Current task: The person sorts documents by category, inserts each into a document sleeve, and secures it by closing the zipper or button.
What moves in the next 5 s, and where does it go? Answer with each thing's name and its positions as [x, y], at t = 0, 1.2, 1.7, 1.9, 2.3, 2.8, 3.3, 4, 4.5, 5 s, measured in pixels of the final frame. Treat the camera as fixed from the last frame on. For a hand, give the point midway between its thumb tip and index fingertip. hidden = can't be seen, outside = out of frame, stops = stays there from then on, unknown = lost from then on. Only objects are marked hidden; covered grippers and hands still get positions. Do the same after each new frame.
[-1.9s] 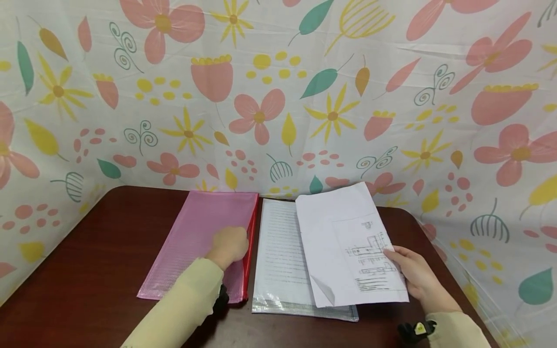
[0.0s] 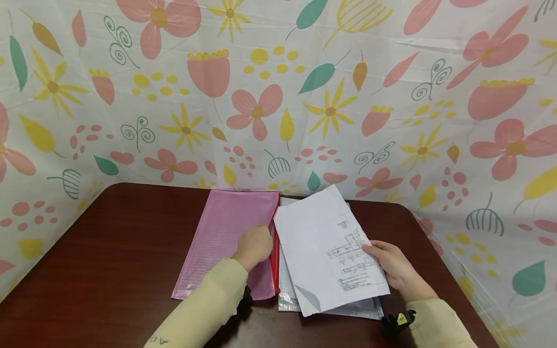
white paper sheet with printed diagram: [329, 249] [308, 238] [306, 236] [305, 235] [304, 237] [300, 239] [298, 236] [288, 237] [284, 236] [276, 234]
left hand: [275, 237] [283, 240] [282, 263] [282, 263] [287, 256] [277, 244] [275, 242] [276, 242] [276, 238] [276, 234]
right hand: [370, 243] [349, 237] [347, 237] [346, 236] [346, 238] [342, 242] [341, 241] [329, 240] [326, 239] [319, 238]

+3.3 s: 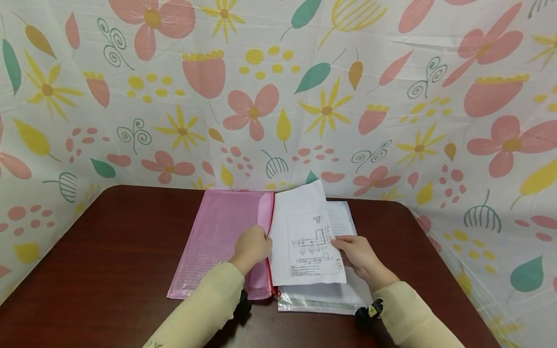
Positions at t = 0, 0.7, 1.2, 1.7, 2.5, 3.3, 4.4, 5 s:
white paper sheet with printed diagram: [297, 236] [286, 237] [283, 236] [274, 234] [266, 233] [258, 233] [255, 232] [253, 232]
left hand: [274, 242] [274, 242] [274, 239] [274, 235] [273, 231] stops
right hand: [339, 240] [327, 239] [324, 238] [317, 238] [307, 237] [300, 237] [299, 227] [296, 227]

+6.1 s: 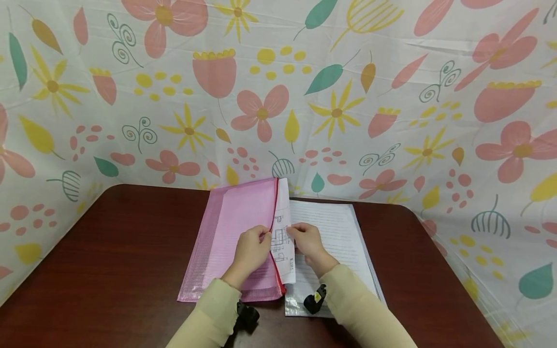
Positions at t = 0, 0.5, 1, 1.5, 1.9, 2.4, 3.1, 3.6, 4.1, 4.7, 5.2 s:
white paper sheet with printed diagram: [252, 234] [242, 235] [239, 235] [236, 236] [235, 241] stops
left hand: [280, 232] [281, 231] [280, 231] [277, 230] [280, 240] [284, 270] [283, 273] stops
right hand: [296, 229] [287, 229] [286, 227] [281, 252] [292, 291] [294, 298] [295, 303] [296, 301] [297, 297] [295, 289] [293, 280]

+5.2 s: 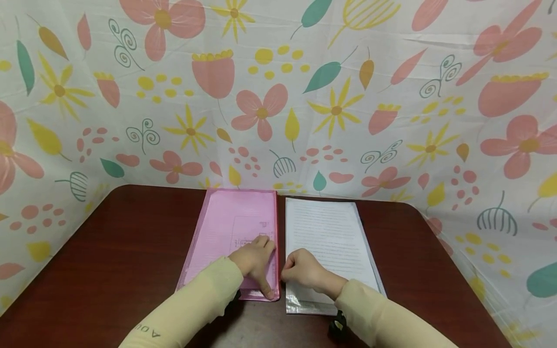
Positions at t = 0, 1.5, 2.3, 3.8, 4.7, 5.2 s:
right hand: [294, 278] [292, 257] [291, 246] [291, 231] [291, 221] [291, 214]

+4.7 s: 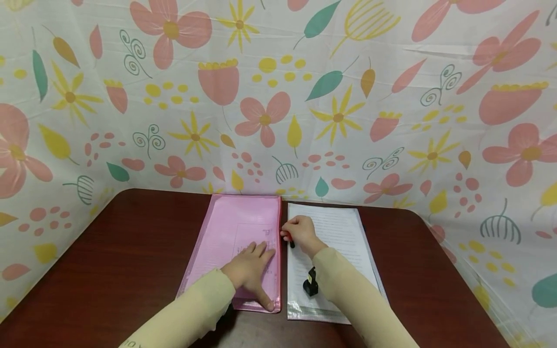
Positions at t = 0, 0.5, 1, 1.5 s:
right hand: [293, 226] [293, 219] [293, 209] [292, 198]

